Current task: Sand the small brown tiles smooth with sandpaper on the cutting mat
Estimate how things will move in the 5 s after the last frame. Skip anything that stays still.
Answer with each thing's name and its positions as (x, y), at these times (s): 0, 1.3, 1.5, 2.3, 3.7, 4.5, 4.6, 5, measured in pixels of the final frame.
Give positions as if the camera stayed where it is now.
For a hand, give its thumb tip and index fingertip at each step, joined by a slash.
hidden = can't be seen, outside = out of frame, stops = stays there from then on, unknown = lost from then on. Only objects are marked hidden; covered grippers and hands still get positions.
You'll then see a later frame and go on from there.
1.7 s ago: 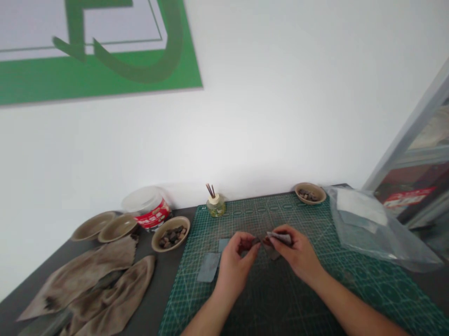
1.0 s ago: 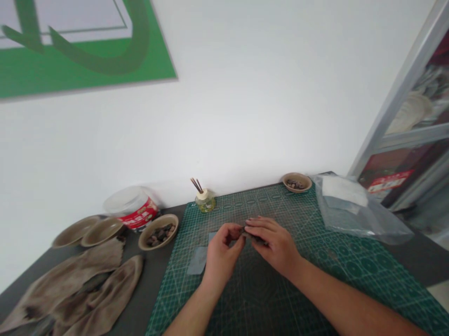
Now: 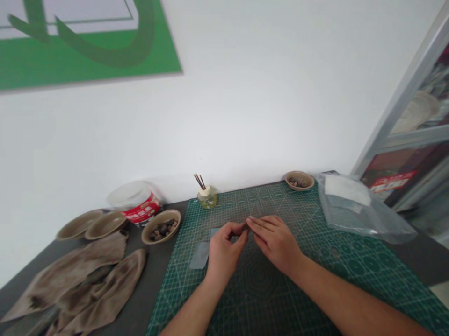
worn light grey sandpaper piece: hidden hidden (261, 223) (258, 228) (252, 224) (258, 221) (258, 221) (263, 226)
left hand: (246, 232)/(246, 232) (245, 232)/(242, 231) (246, 232)/(241, 228) (242, 228)/(237, 221) (248, 231)/(240, 234) (242, 228)/(237, 228) (243, 228)/(236, 229) (246, 230)/(240, 230)
right hand: (255, 236)/(244, 223) (257, 232)/(244, 219) (258, 226)/(251, 215) (256, 231)/(248, 218) (257, 232)/(247, 217) (256, 227)/(257, 224) (257, 225)/(261, 225) (261, 222)/(261, 221)

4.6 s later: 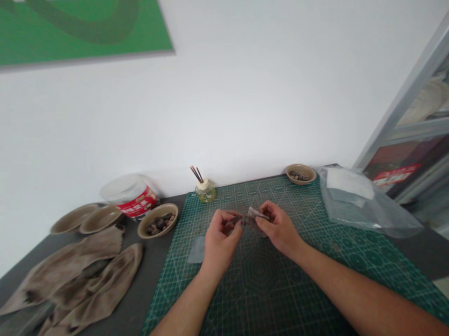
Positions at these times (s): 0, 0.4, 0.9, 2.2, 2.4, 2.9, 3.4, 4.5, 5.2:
worn light grey sandpaper piece: (257, 216) (263, 221) (264, 222) (259, 219) (259, 218) (256, 221) stops
left hand: (242, 223)/(235, 223) (245, 224)/(239, 224) (247, 228)/(242, 229) (249, 228)/(244, 216) (249, 228)/(241, 213) (248, 228)/(240, 214) (249, 230)/(239, 219) (249, 228)/(239, 219) (251, 232)/(241, 221)
right hand: (256, 219)/(261, 220) (260, 216)/(261, 216) (259, 217)/(258, 217) (256, 225)/(253, 224) (256, 225)/(253, 224) (254, 226)/(250, 227) (253, 228)/(250, 228) (253, 229)/(251, 230) (253, 230)/(246, 226)

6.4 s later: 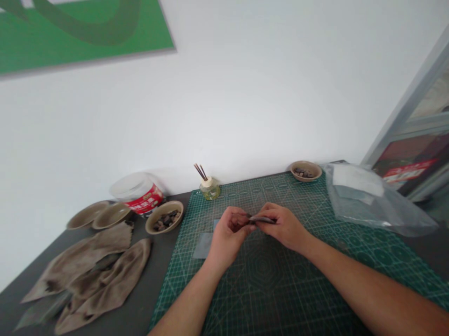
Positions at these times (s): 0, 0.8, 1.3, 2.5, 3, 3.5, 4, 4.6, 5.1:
small dark brown tile: (249, 220) (249, 214) (247, 216) (247, 215) (248, 213) (246, 216) (247, 216) (245, 215) (237, 213)
worn light grey sandpaper piece: (262, 219) (264, 214) (260, 221) (256, 219) (259, 216) hidden hidden (255, 218) (263, 259)
left hand: (255, 228)/(245, 216) (253, 223)/(245, 216) (250, 223)/(249, 219) (250, 221)/(247, 219) (249, 220)/(242, 212) (250, 222)/(248, 220) (249, 223)/(247, 223) (250, 221)/(244, 218) (241, 220)/(237, 215)
right hand: (258, 225)/(251, 222) (263, 216)/(260, 215) (259, 225)/(248, 216) (260, 222)/(249, 209) (259, 221)/(251, 210) (259, 226)/(246, 211) (259, 226)/(245, 213) (259, 224)/(249, 212) (264, 259)/(260, 236)

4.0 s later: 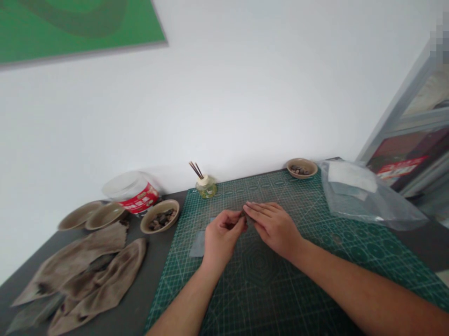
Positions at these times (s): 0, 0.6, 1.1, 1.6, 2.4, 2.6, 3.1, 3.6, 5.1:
small dark brown tile: (243, 214) (241, 213) (232, 211) (267, 264) (299, 300) (290, 335) outside (280, 328) (260, 277)
worn light grey sandpaper piece: hidden (251, 216) (259, 256) (273, 285) (271, 280) (266, 269) (264, 263) hidden (261, 241)
left hand: (245, 220)/(243, 221) (246, 219)/(240, 216) (237, 218)/(233, 213) (270, 273)/(271, 275) (266, 296)/(273, 280) (272, 298)/(275, 277) (279, 303)/(283, 284) (270, 275)/(273, 255) (264, 269)/(268, 260)
right hand: (254, 224)/(241, 211) (255, 221)/(245, 210) (260, 256)/(256, 234) (278, 280)/(271, 263) (302, 312)/(300, 291) outside/(297, 318) outside (293, 319)/(274, 300) (272, 284)/(265, 261)

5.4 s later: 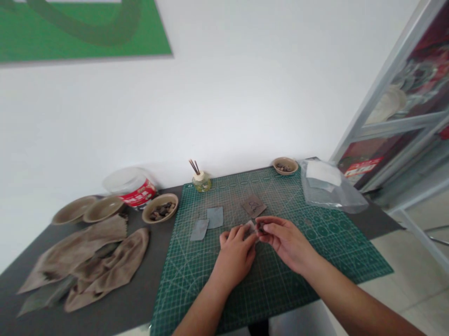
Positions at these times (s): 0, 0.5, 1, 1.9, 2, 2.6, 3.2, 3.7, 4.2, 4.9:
small dark brown tile: (260, 226) (265, 225) (263, 225) (261, 229) (261, 229) (254, 231) (253, 232) (254, 234) (257, 211) (256, 217)
left hand: (252, 248)/(260, 237) (252, 249)/(260, 240) (251, 249)/(260, 239) (251, 249)/(260, 237) (250, 249)/(259, 237) (245, 244)/(248, 231) (244, 247)/(247, 231) (245, 247)/(247, 230) stops
right hand: (265, 228)/(259, 222) (267, 226)/(262, 221) (265, 226)/(262, 219) (260, 235)/(266, 231) (260, 234)/(266, 231) (253, 236)/(251, 231) (252, 241)/(248, 241) (253, 242)/(248, 240) (264, 212)/(260, 208) (259, 221)/(257, 216)

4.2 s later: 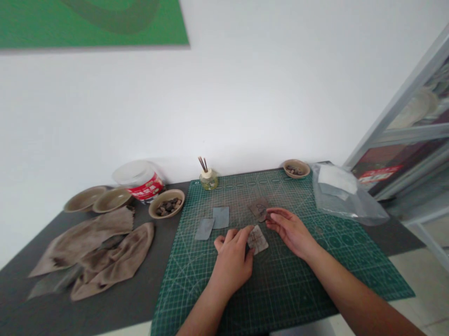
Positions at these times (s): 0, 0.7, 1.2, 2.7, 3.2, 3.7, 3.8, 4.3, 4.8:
small dark brown tile: (266, 215) (265, 221) (256, 235) (257, 236) (253, 239) (253, 242) (250, 239) (261, 235) (253, 240)
left hand: (250, 251)/(256, 230) (250, 250)/(256, 231) (251, 250)/(256, 234) (249, 251)/(254, 243) (249, 253)/(253, 242) (249, 252)/(252, 240) (249, 253)/(252, 240) (249, 251)/(253, 237) (249, 247)/(257, 240)
right hand: (274, 216)/(269, 212) (268, 225)/(265, 220) (262, 245)/(254, 242) (260, 249)/(257, 248) (260, 247)/(256, 246) (257, 249)/(253, 248) (257, 247)/(252, 246) (260, 245)/(256, 244) (265, 216)/(263, 202)

